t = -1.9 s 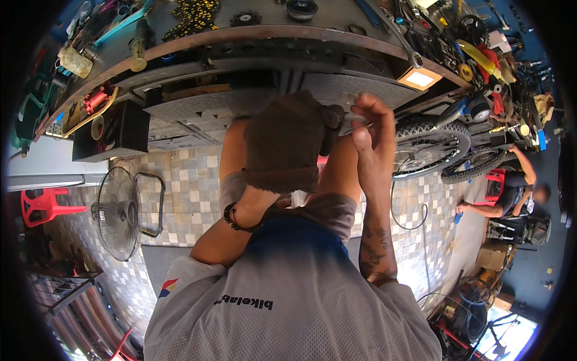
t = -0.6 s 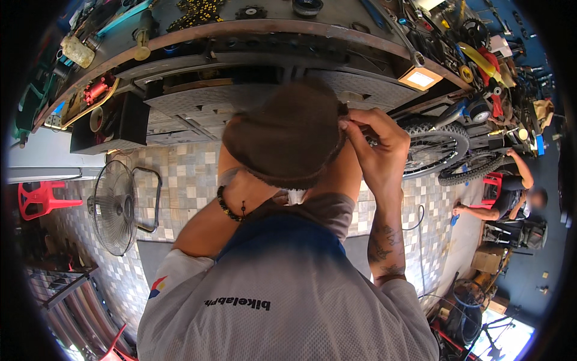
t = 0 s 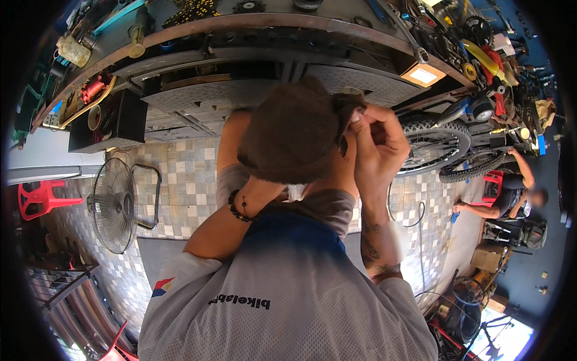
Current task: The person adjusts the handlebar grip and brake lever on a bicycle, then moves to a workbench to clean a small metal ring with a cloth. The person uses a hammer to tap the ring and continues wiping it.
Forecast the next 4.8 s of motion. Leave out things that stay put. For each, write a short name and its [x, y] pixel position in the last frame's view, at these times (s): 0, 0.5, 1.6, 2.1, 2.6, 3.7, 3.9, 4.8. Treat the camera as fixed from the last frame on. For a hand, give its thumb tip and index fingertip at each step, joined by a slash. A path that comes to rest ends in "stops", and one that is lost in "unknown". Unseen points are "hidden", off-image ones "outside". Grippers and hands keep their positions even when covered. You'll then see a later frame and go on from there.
brown cloth: [296, 131] [287, 127] [296, 125] [302, 129] [306, 124] [302, 136] [305, 138] [304, 176]
small metal ring: hidden hidden hidden [355, 110] [334, 99] hidden hidden [343, 114]
left hand: [318, 143]/[320, 108] [301, 146]/[308, 109] [313, 141]/[307, 106] [313, 138]/[313, 105] [317, 131]/[312, 100] [324, 148]/[323, 122] [322, 139]/[326, 120] [295, 143]/[300, 146]
right hand: [350, 114]/[354, 110] [352, 120]/[356, 115] [345, 115]/[349, 109] [365, 119]/[368, 116] [373, 117]/[376, 107] [344, 130]/[348, 133] [360, 130]/[357, 134] [349, 112]/[347, 117]

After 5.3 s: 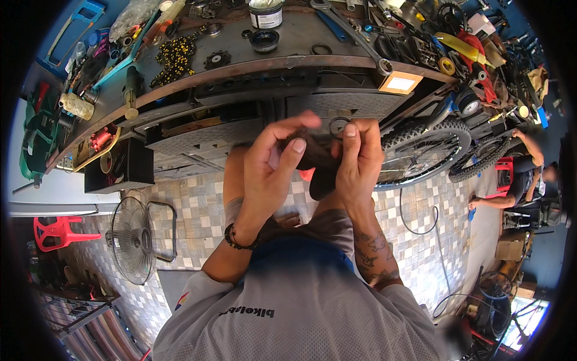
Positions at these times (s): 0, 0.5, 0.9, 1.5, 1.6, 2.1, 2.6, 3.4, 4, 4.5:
brown cloth: [317, 161] [313, 149] [301, 151] [295, 155] [296, 157] [294, 144] [291, 147] [298, 163] [334, 149] [323, 145]
small metal ring: [340, 127] [332, 128] [324, 133] [317, 128] [317, 131] [315, 133] [317, 129] [292, 105] [310, 117] hidden
left hand: [304, 141]/[304, 135] [314, 137]/[312, 125] [311, 134]/[312, 123] [304, 134]/[308, 126] [305, 136]/[308, 128] [303, 141]/[304, 126] [308, 136]/[306, 126] [284, 113]/[288, 111] [299, 125]/[301, 123] [308, 138]/[306, 135]
right hand: [346, 126]/[346, 130] [337, 132]/[337, 137] [328, 132]/[331, 136] [320, 129]/[321, 134] [319, 129]/[322, 134] [318, 136]/[328, 135] [316, 126]/[324, 133] [316, 178]/[307, 174] [370, 144]/[355, 124] [332, 135]/[328, 136]

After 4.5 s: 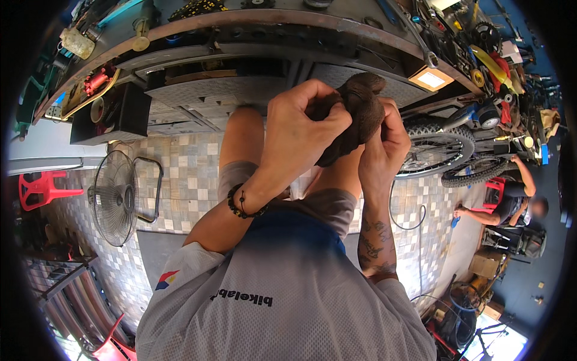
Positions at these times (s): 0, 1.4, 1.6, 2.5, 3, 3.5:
brown cloth: [353, 119] [353, 133] [356, 128] [352, 132] stops
right hand: [364, 111]/[360, 111] [370, 125]/[364, 125] [385, 114]/[376, 105] [368, 122]/[363, 122] [362, 118]/[356, 110] [367, 120]/[361, 120]

